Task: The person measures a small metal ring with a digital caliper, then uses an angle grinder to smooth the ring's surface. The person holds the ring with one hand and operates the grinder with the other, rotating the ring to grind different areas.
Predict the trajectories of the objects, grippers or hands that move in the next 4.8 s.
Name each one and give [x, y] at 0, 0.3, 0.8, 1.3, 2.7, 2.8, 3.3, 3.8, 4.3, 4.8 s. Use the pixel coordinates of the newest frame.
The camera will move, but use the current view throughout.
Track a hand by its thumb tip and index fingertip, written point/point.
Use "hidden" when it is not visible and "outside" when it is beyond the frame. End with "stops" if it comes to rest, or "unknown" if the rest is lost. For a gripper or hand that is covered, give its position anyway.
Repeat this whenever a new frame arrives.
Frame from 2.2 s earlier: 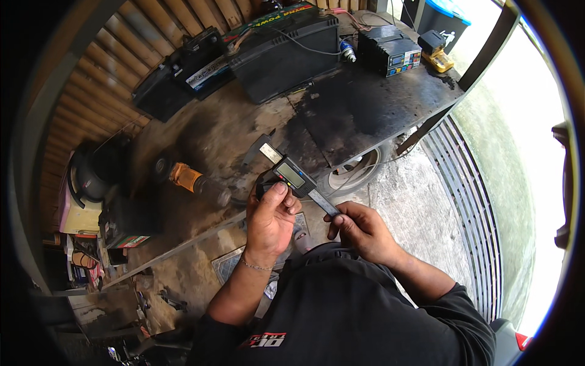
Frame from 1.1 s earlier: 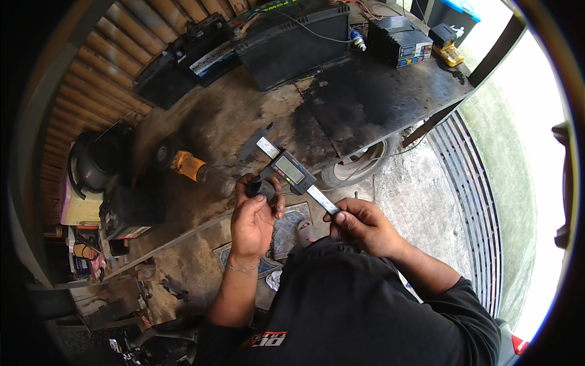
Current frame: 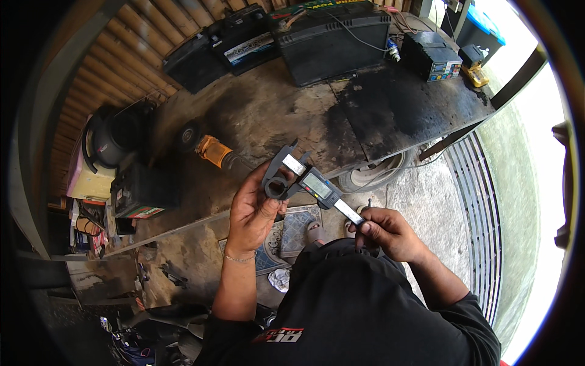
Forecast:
small dark metal ring: [275, 187] [274, 187] [273, 186] [275, 182] [274, 186] [274, 187] [272, 189] [269, 192] stops
left hand: [275, 199]/[272, 160] [273, 199]/[270, 159] [272, 200]/[268, 162] [258, 190]/[267, 158] [266, 200]/[258, 171] [266, 201]/[257, 172] [266, 201]/[254, 174] [262, 205]/[252, 179] [252, 209]/[245, 178] [251, 200]/[248, 176]

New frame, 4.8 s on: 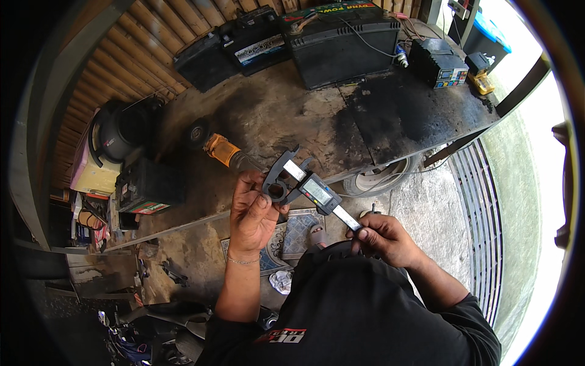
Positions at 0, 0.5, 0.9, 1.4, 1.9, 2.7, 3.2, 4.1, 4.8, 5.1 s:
digital caliper: [318, 193] [314, 195] [314, 192] [313, 192] [309, 197] [309, 202] [310, 207] [312, 210] [316, 205] [316, 202]
left hand: [261, 198]/[258, 174] [258, 190]/[259, 177] [263, 194]/[261, 176] [281, 209]/[271, 174] [277, 207]/[275, 170] [281, 209]/[281, 175] [259, 194]/[272, 174] [255, 192]/[274, 177] [272, 197]/[273, 164] [272, 195]/[273, 163]
right hand: [359, 233]/[346, 236] [356, 234]/[345, 239] [356, 231]/[345, 236] [355, 232]/[345, 238] [352, 237]/[343, 243] [337, 226]/[319, 227] [329, 207]/[306, 223] [330, 200]/[304, 234] [337, 198]/[305, 225] [336, 200]/[306, 223]

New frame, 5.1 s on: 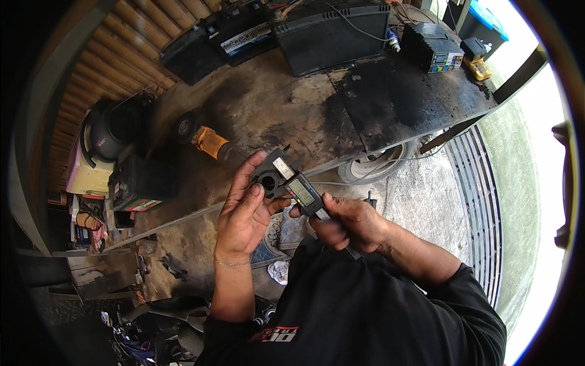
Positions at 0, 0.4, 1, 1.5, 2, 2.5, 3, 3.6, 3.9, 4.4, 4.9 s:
small dark metal ring: [268, 184] [268, 181] [266, 183] [269, 193] [269, 199] [268, 186] [272, 180] [267, 194] [271, 190] [271, 188] [269, 193]
left hand: [256, 187]/[258, 153] [256, 185]/[265, 155] [253, 192]/[261, 159] [262, 207]/[266, 174] [262, 207]/[271, 178] [264, 197]/[266, 169] [269, 194]/[265, 160] [254, 183]/[269, 178] [259, 180]/[271, 175] [254, 180]/[272, 174] [273, 186]/[277, 187]
right hand: [323, 190]/[293, 215] [326, 187]/[293, 210] [327, 190]/[299, 210] [330, 196]/[304, 215] [332, 198]/[307, 218] [326, 195]/[299, 209] [327, 193]/[299, 206] [329, 198]/[303, 214] stops

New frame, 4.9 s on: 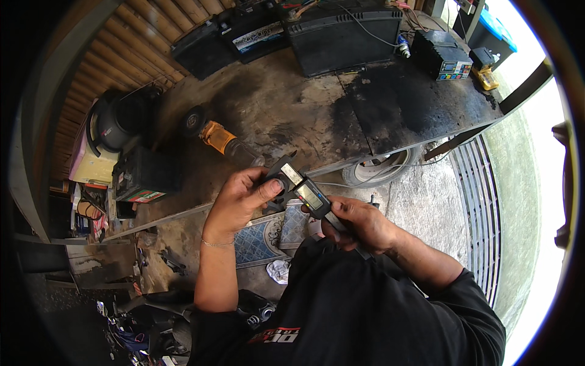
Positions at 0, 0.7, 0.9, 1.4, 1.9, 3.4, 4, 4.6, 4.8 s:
digital caliper: [311, 198] [311, 196] [312, 195] [311, 193] [313, 191] [309, 195] [311, 195] [327, 192] [292, 175]
small dark metal ring: [276, 189] [278, 186] [281, 186] [280, 185] [281, 182] [279, 186] [279, 186] [247, 211] [217, 233]
left hand: [280, 183]/[284, 184] [274, 179]/[283, 180] [272, 181]/[282, 180] [271, 181]/[280, 177] [271, 179]/[280, 176] [268, 182]/[278, 180] [265, 182]/[277, 184] [246, 212]/[246, 205] [216, 238]/[215, 228]
right hand: [333, 197]/[309, 213] [340, 186]/[308, 200] [341, 187]/[308, 197] [340, 186]/[308, 202] [337, 189]/[312, 208] [331, 200]/[315, 216] [331, 201]/[310, 211] [343, 183]/[310, 211] [302, 173]/[284, 187]

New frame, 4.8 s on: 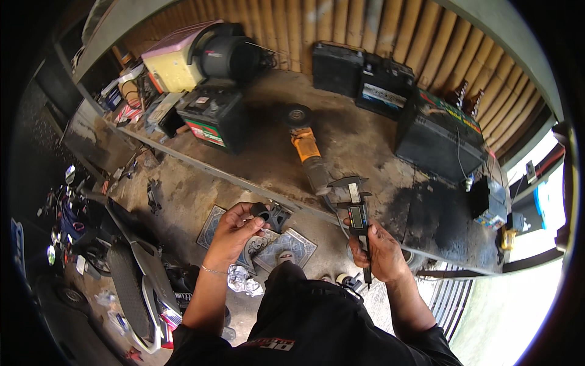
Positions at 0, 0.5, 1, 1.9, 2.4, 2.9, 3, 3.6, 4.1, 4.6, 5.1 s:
digital caliper: [357, 218] [220, 85] [210, 92] [219, 97] [219, 97] [219, 97] [219, 97] hidden hidden hidden hidden
small dark metal ring: [261, 214] [197, 203] [185, 178] [280, 188] [367, 235] [381, 228] [386, 221] [378, 207] [397, 226] [413, 243] [411, 222]
orange angle grinder: [305, 145] [305, 145] [305, 145] [305, 145] [305, 145] [305, 145] [304, 143] [362, 193] [389, 221] [342, 189] [340, 187]
left hand: [260, 218]/[260, 209] [190, 204]/[200, 207] [180, 176]/[187, 180] [287, 203]/[282, 178] [365, 254]/[368, 225] [322, 159]/[308, 163] [322, 158]/[293, 151] [347, 227]/[355, 191] [370, 255]/[382, 206] [328, 216]/[334, 178] [322, 208]/[330, 173]
right hand: [371, 222]/[346, 222] [224, 96]/[230, 80] [214, 85]/[217, 90] [287, 200]/[290, 181] [374, 253]/[378, 231] [375, 239]/[386, 217] [380, 231]/[389, 212] [368, 202]/[374, 185] [403, 222]/[399, 210] [416, 248]/[419, 231] [410, 231]/[417, 215]

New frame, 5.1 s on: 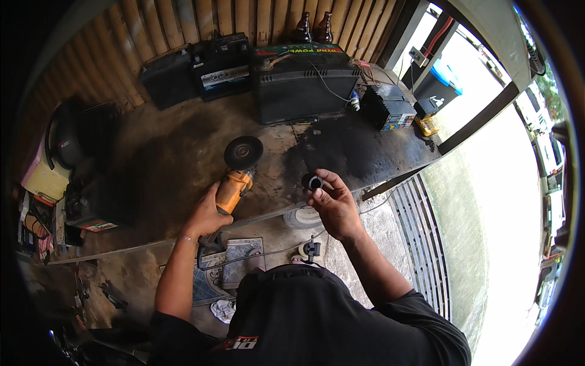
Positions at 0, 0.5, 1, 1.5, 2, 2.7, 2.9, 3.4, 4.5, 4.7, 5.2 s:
small dark metal ring: [313, 182] [300, 164] [273, 153] [260, 148] [257, 149] [261, 150] [264, 151] [276, 147] [261, 153] stops
right hand: [316, 191]/[315, 171] [301, 172]/[303, 156] [277, 161]/[276, 146] [261, 156]/[256, 142] [261, 155]/[254, 144] [267, 157]/[257, 147] [273, 156]/[261, 146] [287, 150]/[280, 138] [266, 160]/[259, 150] stops

